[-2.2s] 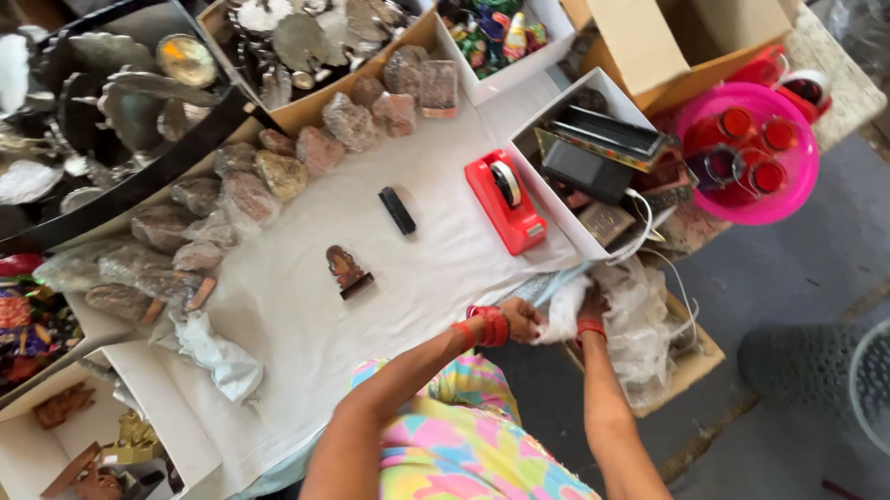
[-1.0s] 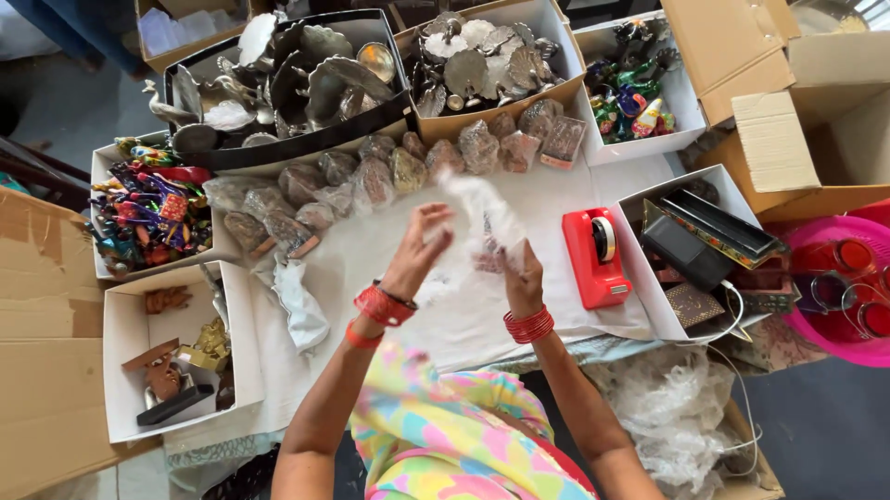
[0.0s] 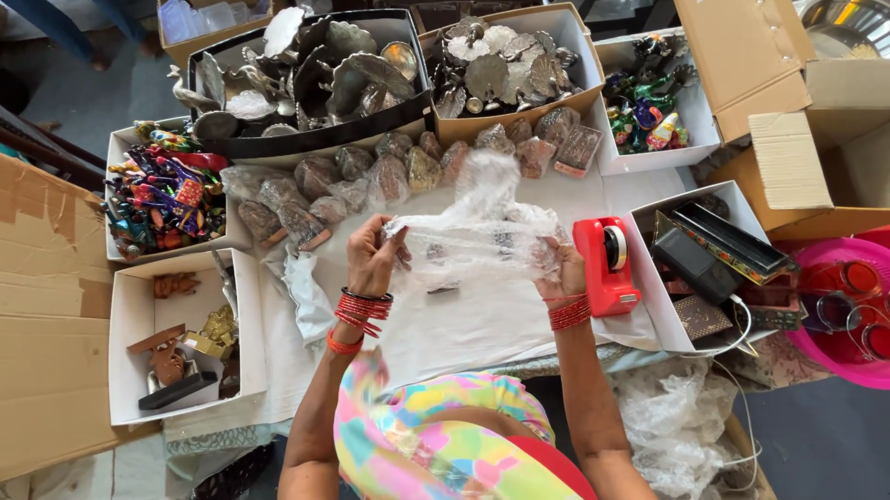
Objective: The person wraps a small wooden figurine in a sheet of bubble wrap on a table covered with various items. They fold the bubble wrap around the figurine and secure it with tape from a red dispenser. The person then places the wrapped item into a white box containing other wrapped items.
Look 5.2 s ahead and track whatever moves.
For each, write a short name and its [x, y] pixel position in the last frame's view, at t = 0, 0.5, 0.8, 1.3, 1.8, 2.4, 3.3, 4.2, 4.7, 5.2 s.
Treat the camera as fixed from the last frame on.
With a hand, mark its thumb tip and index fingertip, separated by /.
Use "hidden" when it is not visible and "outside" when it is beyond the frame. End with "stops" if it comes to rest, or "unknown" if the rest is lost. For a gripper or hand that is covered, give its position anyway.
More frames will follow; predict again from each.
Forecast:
clear bubble wrap sheet: [476, 229] [466, 233] [414, 221] [443, 234] [443, 246] [461, 266] [677, 439] hidden hidden hidden
left hand: [404, 226]/[404, 228] [441, 220]/[438, 221] [473, 245]/[462, 236] [418, 241]/[400, 230] [367, 246]/[356, 233] [384, 259]/[353, 231] [517, 348]/[524, 338] [506, 345]/[509, 334] [474, 340]/[477, 329] [483, 333]/[486, 323]
right hand: [554, 244]/[546, 230] [505, 264]/[485, 260] [486, 259]/[491, 241] [533, 247]/[537, 239] [555, 249]/[554, 234] [573, 261]/[575, 240] [690, 478]/[724, 471] [680, 406]/[668, 400] [679, 389]/[689, 384] [669, 388]/[678, 382]

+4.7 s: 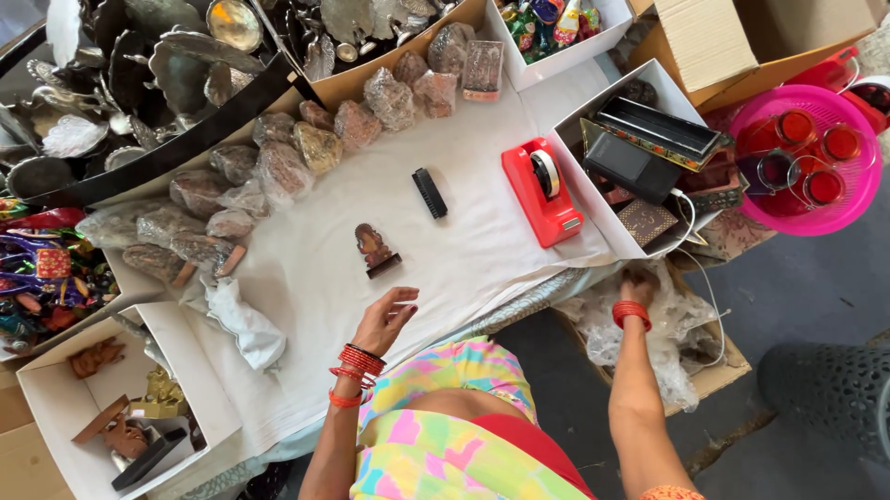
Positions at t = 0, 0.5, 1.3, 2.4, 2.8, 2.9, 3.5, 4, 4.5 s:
clear bubble wrap sheet: hidden hidden [480, 284] [288, 249] [285, 251] [292, 253] [306, 216] [233, 269] [235, 264]
left hand: [414, 308]/[415, 293] [421, 297]/[422, 284] [469, 300]/[450, 257] [298, 271]/[306, 260] [293, 276]/[317, 277] [280, 275]/[304, 258] [318, 291]/[308, 267] [276, 275]/[301, 253] [286, 275]/[276, 252]
right hand: [629, 271]/[638, 263] [619, 275]/[627, 266] [505, 257]/[502, 257] [385, 238]/[378, 179] [357, 242]/[314, 228] [357, 241]/[330, 233] [377, 177]/[373, 173] [324, 305]/[327, 270] [360, 290]/[362, 293]

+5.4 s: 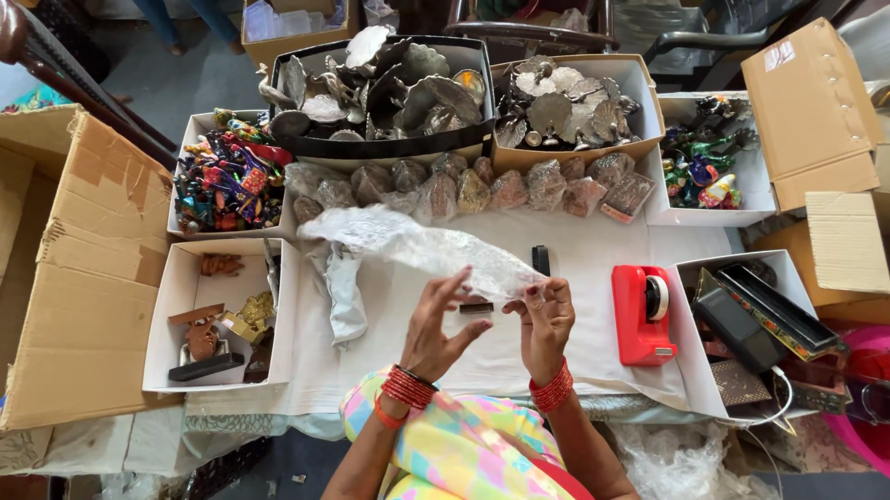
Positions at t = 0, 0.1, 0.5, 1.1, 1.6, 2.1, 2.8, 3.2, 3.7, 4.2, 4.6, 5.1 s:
clear bubble wrap sheet: [424, 250] [437, 252] [415, 273] [447, 296] [451, 298] [410, 274] [398, 300] [406, 296] [426, 278] [414, 281] [401, 264] [404, 268]
left hand: [490, 321]/[460, 264] [486, 308]/[465, 261] [479, 303]/[490, 273] [444, 291]/[440, 273] [428, 294]/[466, 281] [472, 301]/[489, 288] [468, 328]/[476, 294] [481, 338]/[481, 294] [444, 293]/[457, 277] [458, 300]/[463, 276] [474, 308]/[476, 280] [483, 312]/[479, 286]
right hand: [532, 293]/[540, 290] [529, 293]/[535, 291] [531, 294]/[537, 292] [522, 302]/[530, 299] [520, 299]/[524, 300] [495, 309]/[509, 288] [582, 262]/[581, 263] [569, 276]/[528, 272] [547, 298]/[528, 291] [548, 288]/[544, 274] [507, 290]/[504, 281] [491, 287]/[496, 279]

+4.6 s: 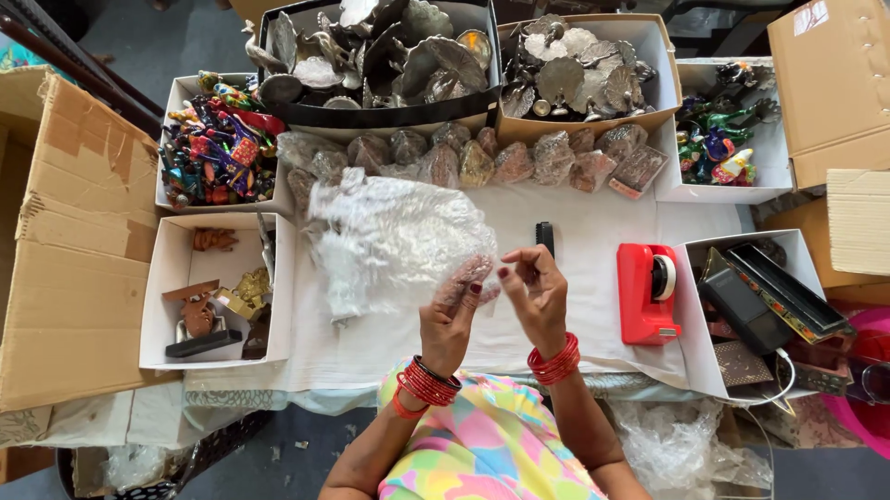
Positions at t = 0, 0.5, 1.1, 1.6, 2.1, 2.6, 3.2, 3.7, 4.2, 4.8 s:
clear bubble wrap sheet: [400, 243] [404, 248] [401, 269] [395, 254] [407, 254] [421, 258] [393, 252] [395, 256] [393, 267] [391, 269]
left hand: [477, 289]/[479, 260] [486, 294]/[482, 266] [469, 287]/[469, 277] [470, 288]/[471, 278] [474, 288]/[476, 277] [475, 292]/[477, 274] [430, 271]/[441, 258] [415, 275]/[441, 258] [427, 307]/[435, 307] [463, 294]/[471, 293]
right hand: [511, 271]/[508, 262] [495, 268]/[500, 260] [506, 268]/[504, 266] [488, 279]/[491, 274] [500, 264]/[501, 265] [545, 224]/[545, 226] [549, 263]/[550, 267] [532, 262]/[533, 261] [550, 268]/[556, 273] [515, 264]/[504, 248]

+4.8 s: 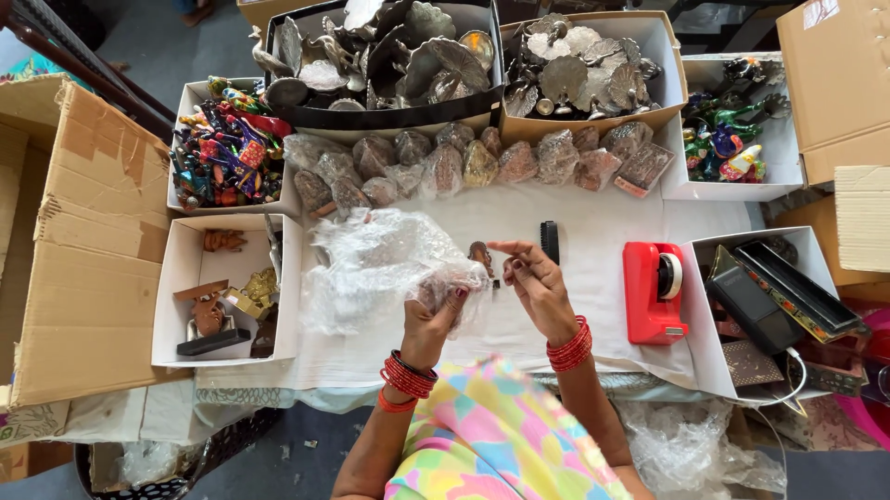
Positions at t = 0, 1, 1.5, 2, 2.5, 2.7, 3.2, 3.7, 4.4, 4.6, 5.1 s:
left hand: [464, 292]/[472, 291] [460, 285]/[458, 280] [466, 287]/[466, 274] [469, 312]/[475, 289] [473, 293]/[481, 290] [473, 289]/[474, 279] [475, 290]/[476, 276] [473, 292]/[475, 278] [468, 287]/[463, 274] stops
right hand: [516, 263]/[505, 247] [494, 279]/[504, 261] [475, 288]/[486, 274] [479, 277]/[490, 268] [497, 269]/[496, 268] [495, 268]/[491, 271] [489, 273]/[493, 264] [494, 271]/[498, 271] [489, 279]/[485, 275] [496, 280]/[488, 269] [482, 278]/[486, 269]

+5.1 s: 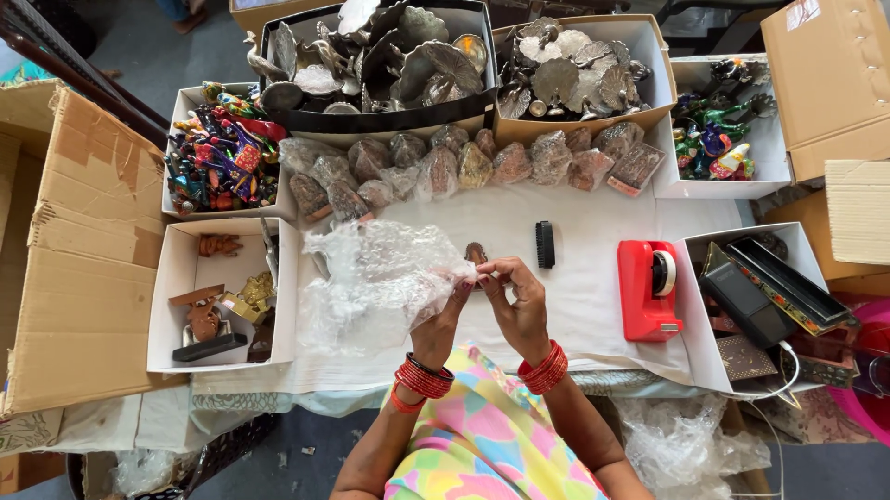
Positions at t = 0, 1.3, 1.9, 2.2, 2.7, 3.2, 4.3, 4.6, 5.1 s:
clear bubble wrap sheet: [385, 278] [404, 265] [395, 274] [380, 285] [388, 282] [404, 282] [396, 286] [409, 276] [400, 254]
left hand: [467, 289]/[465, 279] [470, 280]/[469, 274] [475, 284]/[475, 275] [458, 277]/[460, 272] [425, 274]/[433, 266] [405, 269]/[427, 258] [450, 277]/[478, 277] [462, 297]/[473, 285] [416, 266]/[415, 251]
right hand: [480, 277]/[484, 268] [497, 282]/[487, 282] [488, 283]/[486, 279] [491, 280]/[487, 279] [505, 271]/[502, 268] [542, 266]/[544, 268] [555, 253]/[550, 240] [500, 286]/[501, 272] [529, 276]/[528, 282]

